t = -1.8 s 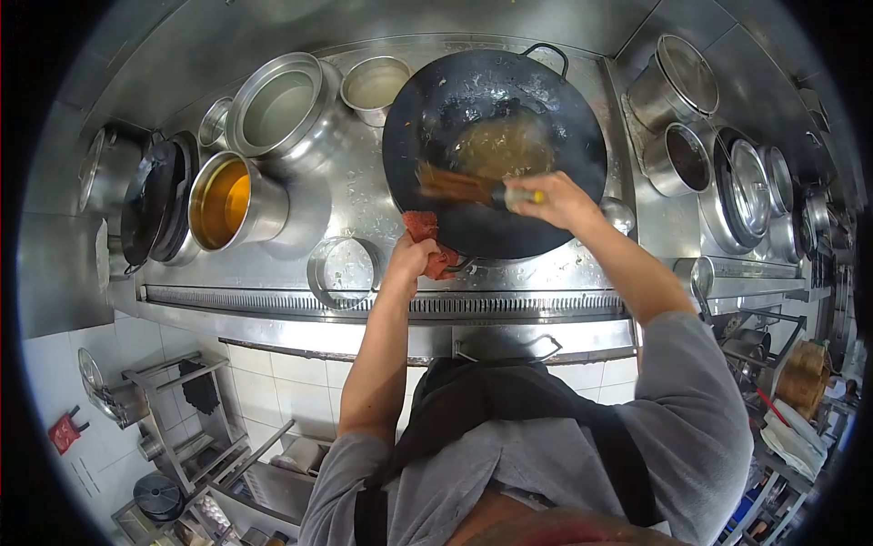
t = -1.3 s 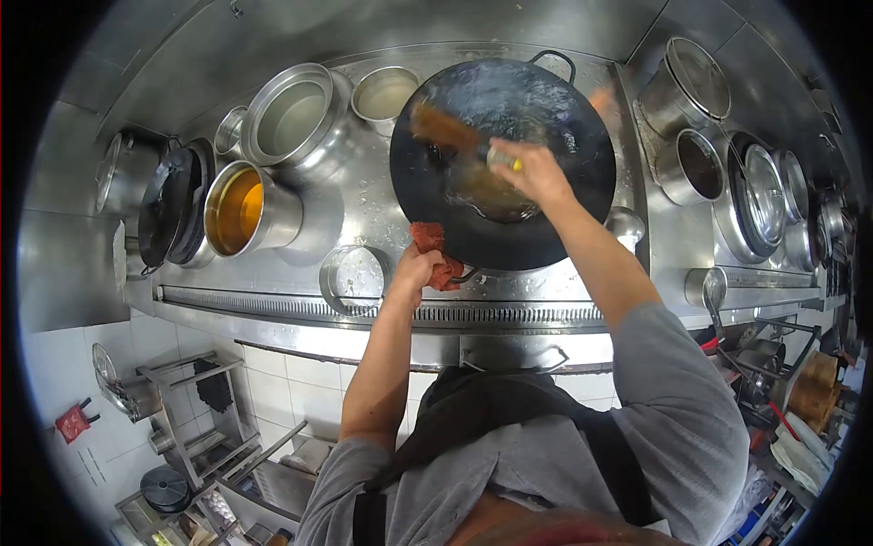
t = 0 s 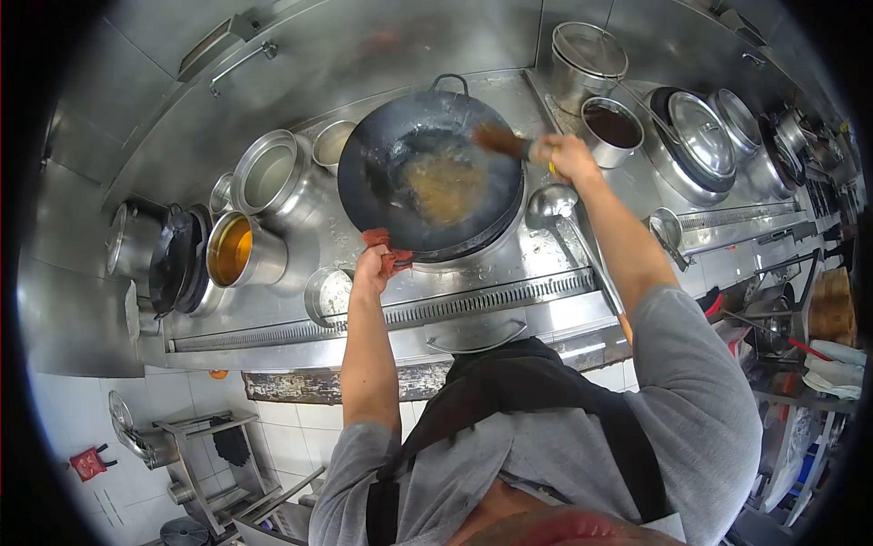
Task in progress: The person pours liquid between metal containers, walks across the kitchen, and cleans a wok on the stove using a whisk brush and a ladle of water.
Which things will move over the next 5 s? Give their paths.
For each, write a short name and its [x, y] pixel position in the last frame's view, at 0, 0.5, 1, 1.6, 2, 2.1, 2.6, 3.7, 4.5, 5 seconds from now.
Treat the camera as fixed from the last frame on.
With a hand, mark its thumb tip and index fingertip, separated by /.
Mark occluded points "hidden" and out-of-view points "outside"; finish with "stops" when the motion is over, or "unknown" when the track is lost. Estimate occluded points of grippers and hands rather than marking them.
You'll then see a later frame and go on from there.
black wok: [430, 172] [413, 197] [412, 185] [424, 174] [426, 180] [433, 178] stops
bamboo whisk brush: [514, 145] [506, 243] [468, 268] [483, 252] [564, 274] [562, 269] [560, 253] stops
red cloth: [386, 250] [366, 279] [353, 272] [385, 276] [418, 272] [436, 261] [434, 264] [378, 342] stops
long steel ladle with wooden grip: [587, 255] [587, 255] [587, 255] [587, 255] [587, 255] [587, 255] [587, 255] [596, 249] [429, 215] [251, 194]
left hand: [388, 250]/[394, 238] [365, 279]/[366, 260] [350, 276]/[350, 262] [381, 283]/[365, 265] [411, 271]/[405, 253] [430, 260]/[421, 242] [419, 254]/[426, 254] [383, 341]/[368, 340] [490, 289]/[480, 261] [261, 219]/[257, 222]
right hand: [539, 154]/[542, 141] [558, 265]/[555, 244] [526, 293]/[518, 270] [537, 270]/[531, 251] [594, 297]/[592, 276] [596, 300]/[593, 282] [673, 265]/[672, 261] [633, 309]/[640, 292] [486, 327]/[483, 314] [560, 329]/[568, 327]

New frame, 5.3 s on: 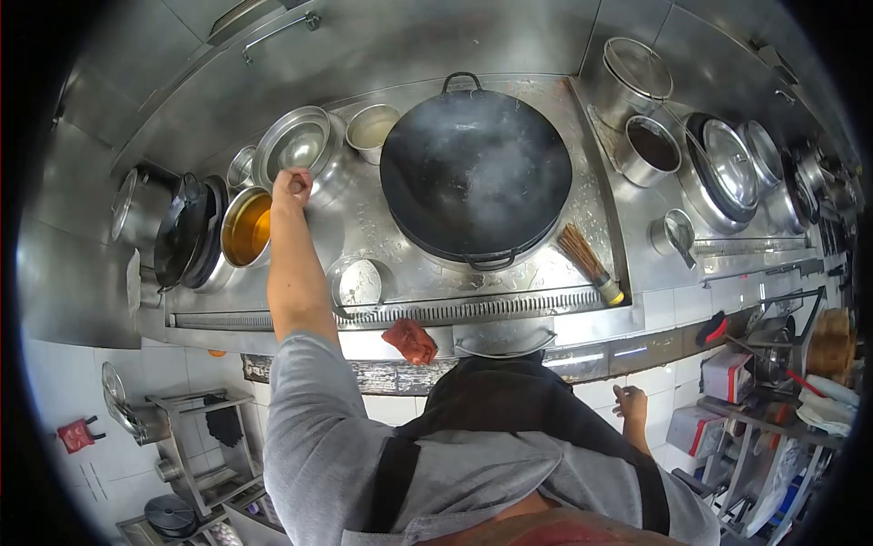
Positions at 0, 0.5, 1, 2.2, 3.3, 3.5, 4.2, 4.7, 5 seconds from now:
long steel ladle with wooden grip: [300, 161] [304, 165] [405, 171] [226, 106] [232, 159] [250, 152] [286, 167] [273, 152] [362, 179]
left hand: [300, 168]/[296, 170] [297, 177]/[313, 177] [411, 198]/[409, 196] [236, 118]/[232, 124] [244, 191]/[231, 174] [256, 191]/[242, 171] [290, 182]/[293, 184] [269, 160]/[271, 163] [358, 197]/[362, 201]
right hand: [615, 387]/[620, 393] [627, 366]/[630, 369] [637, 371]/[638, 377] [603, 387]/[606, 391] [604, 377]/[607, 380] [605, 382]/[609, 385] [610, 379]/[613, 381] [617, 379]/[619, 384] [625, 357]/[626, 357]

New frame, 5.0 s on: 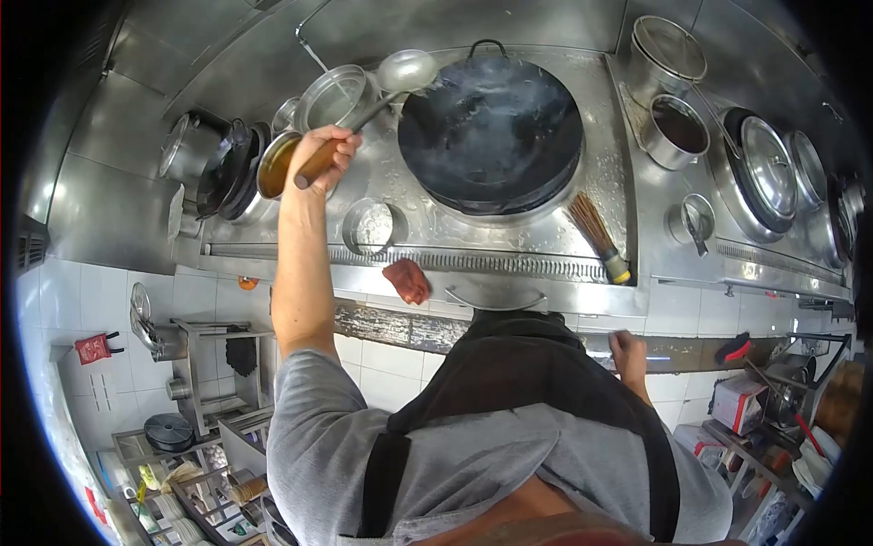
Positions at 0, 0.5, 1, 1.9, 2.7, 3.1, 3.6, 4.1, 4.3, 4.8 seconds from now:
red cloth: [406, 280] [406, 280] [406, 280] [406, 280] [406, 280] [406, 280] [406, 280] [413, 282] [421, 283] [413, 238]
long steel ladle with wooden grip: [362, 120] [531, 199] [535, 188] [518, 187] [359, 103] [343, 115] [460, 114] [622, 184] [641, 242] [632, 235]
left hand: [347, 130]/[352, 135] [536, 239]/[548, 229] [360, 317]/[369, 313] [398, 279]/[399, 280] [399, 337]/[401, 337] [369, 375]/[367, 370] [364, 318]/[367, 321] [415, 282]/[397, 265] [420, 283]/[406, 265] [416, 231]/[408, 219]
right hand: [613, 336]/[616, 338] [541, 250]/[534, 238] [553, 272]/[555, 240] [512, 278]/[523, 248] [366, 142]/[362, 124] [329, 126]/[332, 128] [457, 143]/[461, 133] [627, 268]/[639, 238] [649, 314]/[657, 286] [638, 281]/[642, 268]

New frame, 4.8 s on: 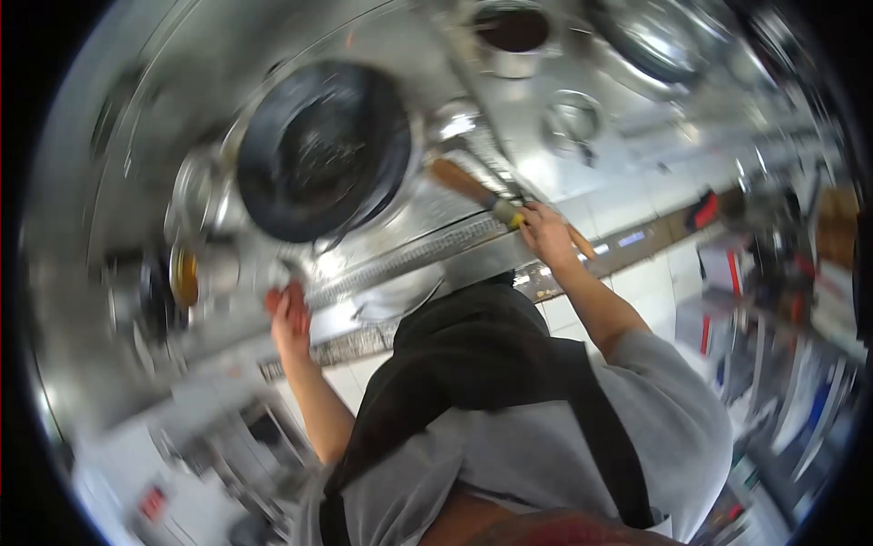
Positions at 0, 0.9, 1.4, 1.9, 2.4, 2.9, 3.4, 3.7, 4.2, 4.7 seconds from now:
black wok: [322, 150] [313, 155] [311, 156] [309, 156] [308, 158] [311, 155] [309, 155] [309, 155] [309, 154] [291, 175]
bamboo whisk brush: [477, 192] [468, 191] [325, 81] [358, 77] [310, 109] [319, 94] [353, 115] [281, 161] [276, 150] [372, 133]
red cloth: [286, 303] [283, 255] [282, 255] [278, 255] [278, 255] [282, 254] [279, 254] [279, 254] [278, 253] [250, 285]
left hand: [285, 297]/[278, 286] [285, 251]/[288, 244] [283, 252]/[286, 241] [280, 253]/[283, 243] [281, 253]/[285, 243] [284, 252]/[285, 240] [282, 252]/[282, 243] [284, 252]/[284, 244] [283, 251]/[285, 239] [252, 281]/[251, 266]
right hand: [525, 226]/[524, 210] [478, 243]/[479, 214] [316, 92]/[322, 84] [352, 79]/[358, 75] [303, 110]/[304, 105] [313, 102]/[318, 97] [351, 127]/[350, 110] [283, 181]/[277, 162] [275, 162]/[273, 147] [390, 157]/[394, 131]

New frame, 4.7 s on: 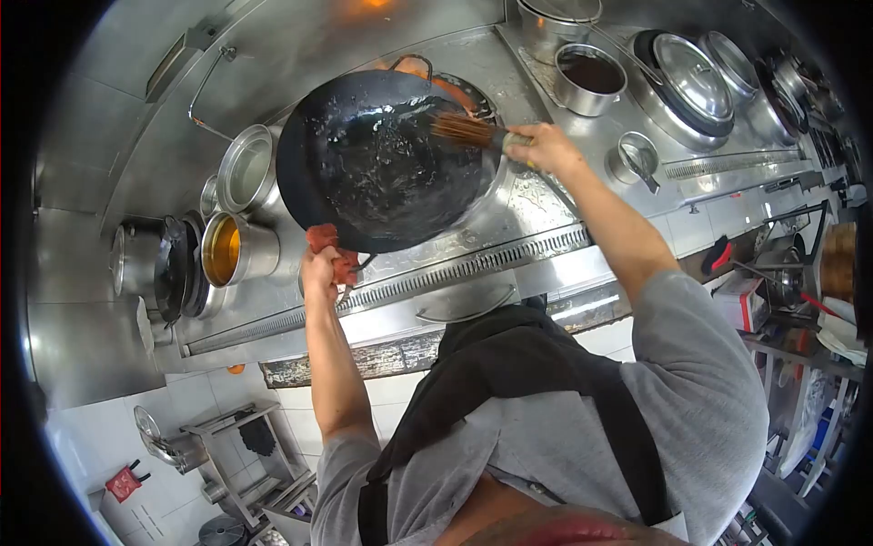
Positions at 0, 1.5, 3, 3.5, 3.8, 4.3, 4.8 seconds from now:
black wok: [382, 161] [408, 150] [407, 142] stops
bamboo whisk brush: [482, 135] [555, 220] [564, 219] stops
red cloth: [333, 254] [405, 245] [372, 319] stops
long steel ladle with wooden grip: [557, 188] [557, 188] [346, 189] [251, 192] [237, 191] [253, 193] [315, 180]
left hand: [336, 250]/[335, 236] [400, 234]/[397, 224] [337, 239]/[333, 220] [249, 210]/[249, 215] [231, 195]/[226, 201] [232, 220]/[250, 211] [317, 234]/[310, 213]
right hand: [513, 155]/[514, 134] [592, 249]/[581, 229] [357, 283]/[363, 280] [523, 297]/[529, 295] [565, 318]/[572, 320] [557, 297]/[564, 294] [555, 292]/[556, 284]

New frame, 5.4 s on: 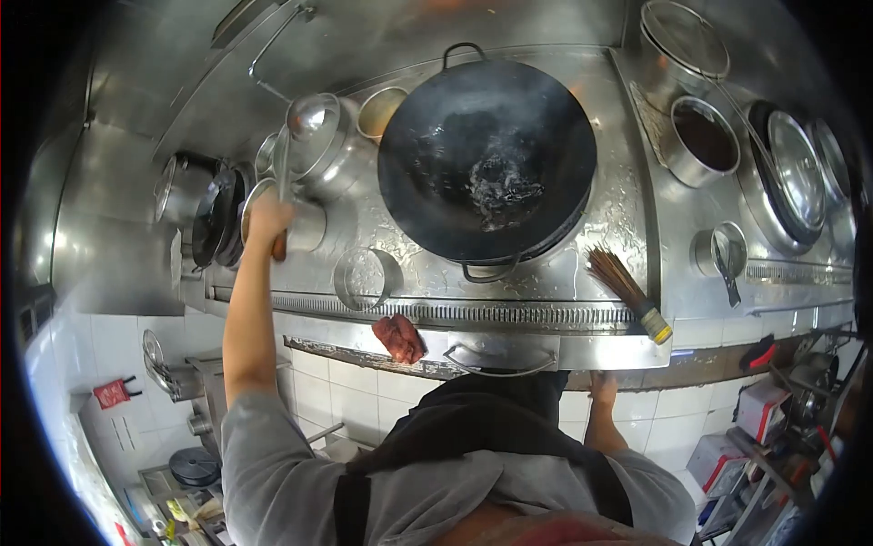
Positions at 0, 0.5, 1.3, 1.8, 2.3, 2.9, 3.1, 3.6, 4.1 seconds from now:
long steel ladle with wooden grip: [285, 171] [289, 156] [289, 207] [291, 163] [253, 176] [272, 185] [271, 168] [277, 137] [342, 63]
left hand: [286, 208]/[280, 202] [292, 158]/[286, 162] [286, 240]/[296, 221] [302, 184]/[302, 183] [253, 185]/[259, 184] [278, 212]/[281, 204] [283, 190]/[283, 189] [279, 127]/[280, 127] [348, 86]/[348, 91]
right hand: [594, 371]/[596, 371] [611, 417]/[612, 423] [621, 398]/[624, 402] [608, 441]/[611, 445] [612, 415]/[613, 418] [620, 413]/[622, 416] [615, 434]/[617, 437] [603, 438]/[604, 440] [626, 440]/[628, 441]

